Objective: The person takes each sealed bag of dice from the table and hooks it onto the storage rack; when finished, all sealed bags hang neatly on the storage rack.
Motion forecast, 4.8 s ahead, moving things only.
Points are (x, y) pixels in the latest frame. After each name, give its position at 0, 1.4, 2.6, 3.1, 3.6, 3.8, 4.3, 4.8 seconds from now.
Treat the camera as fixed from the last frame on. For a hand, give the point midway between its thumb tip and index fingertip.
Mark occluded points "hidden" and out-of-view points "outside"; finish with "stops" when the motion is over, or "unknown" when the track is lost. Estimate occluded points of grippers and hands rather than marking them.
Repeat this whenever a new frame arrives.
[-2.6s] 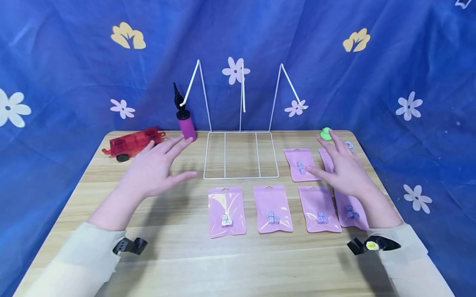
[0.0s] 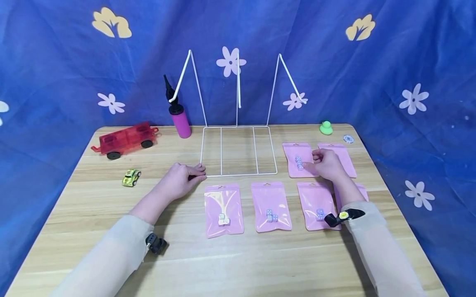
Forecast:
pink sealed bag of dice: (300, 160) (299, 159) (316, 148) (322, 147) (314, 135) (309, 132) (303, 129) (298, 125)
right hand: (296, 159) (298, 156) (316, 151) (323, 151) (315, 140) (311, 137) (304, 134) (298, 130)

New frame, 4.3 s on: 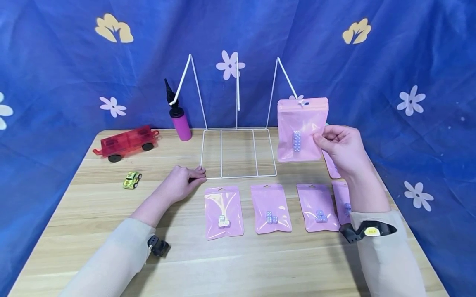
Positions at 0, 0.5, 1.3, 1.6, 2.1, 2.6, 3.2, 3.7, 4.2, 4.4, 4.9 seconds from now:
pink sealed bag of dice: (301, 130) (296, 127) (289, 112) (285, 105) (283, 100) (283, 95) (281, 92) stops
right hand: (302, 135) (296, 132) (287, 118) (285, 111) (282, 105) (282, 102) (307, 117) (337, 138) (344, 155) (342, 161) (338, 164)

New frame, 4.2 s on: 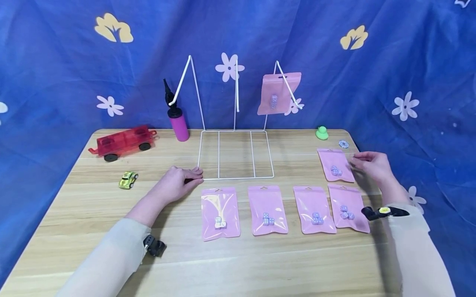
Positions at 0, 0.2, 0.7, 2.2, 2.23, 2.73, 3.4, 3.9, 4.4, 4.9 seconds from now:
pink sealed bag of dice: (335, 165) (335, 165) (335, 165) (344, 150) (345, 150) (340, 147) (315, 139) (301, 132) (292, 123) (288, 114)
right hand: (340, 158) (338, 163) (334, 167) (339, 153) (339, 153) (332, 151) (311, 143) (299, 137) (292, 129) (288, 120)

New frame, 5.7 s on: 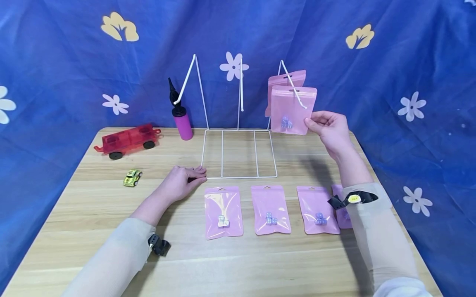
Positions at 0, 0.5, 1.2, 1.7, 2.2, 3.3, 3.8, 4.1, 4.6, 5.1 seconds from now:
pink sealed bag of dice: (342, 211) (342, 211) (342, 211) (342, 211) (353, 208) (357, 186) (348, 166) (332, 158) (294, 147) (257, 145)
right hand: (293, 118) (309, 132) (341, 173) (354, 198) (353, 208) (358, 185) (348, 167) (332, 160) (295, 150) (261, 149)

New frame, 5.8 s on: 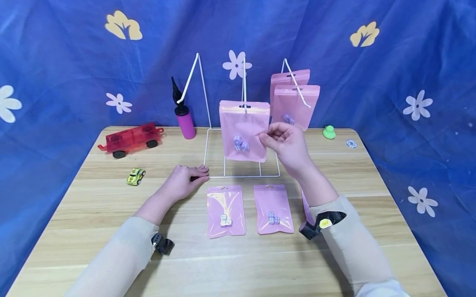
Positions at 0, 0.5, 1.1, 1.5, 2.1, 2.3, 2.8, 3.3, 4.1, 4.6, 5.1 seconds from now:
pink sealed bag of dice: (244, 131) (241, 114) (241, 99) (242, 98) (246, 94) stops
pink sealed bag of dice: (307, 210) (307, 210) (307, 210) (307, 210) (307, 210) (307, 210) (307, 210) (307, 210) (323, 209) (320, 211) (320, 207)
right hand: (249, 136) (244, 119) (241, 103) (243, 104) (257, 120) (266, 129) (295, 149) (318, 179) (322, 208) stops

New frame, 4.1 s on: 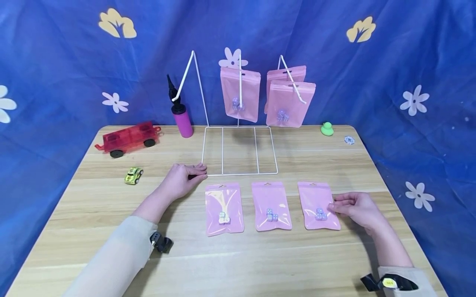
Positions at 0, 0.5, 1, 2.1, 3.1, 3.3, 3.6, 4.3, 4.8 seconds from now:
pink sealed bag of dice: (318, 205) (314, 207) (313, 204) hidden (243, 137) (239, 132) (236, 130) (238, 118) (236, 109)
right hand: (320, 204) (317, 203) (320, 202) (305, 164) (253, 140) (250, 137) (247, 133) (244, 121) (242, 113)

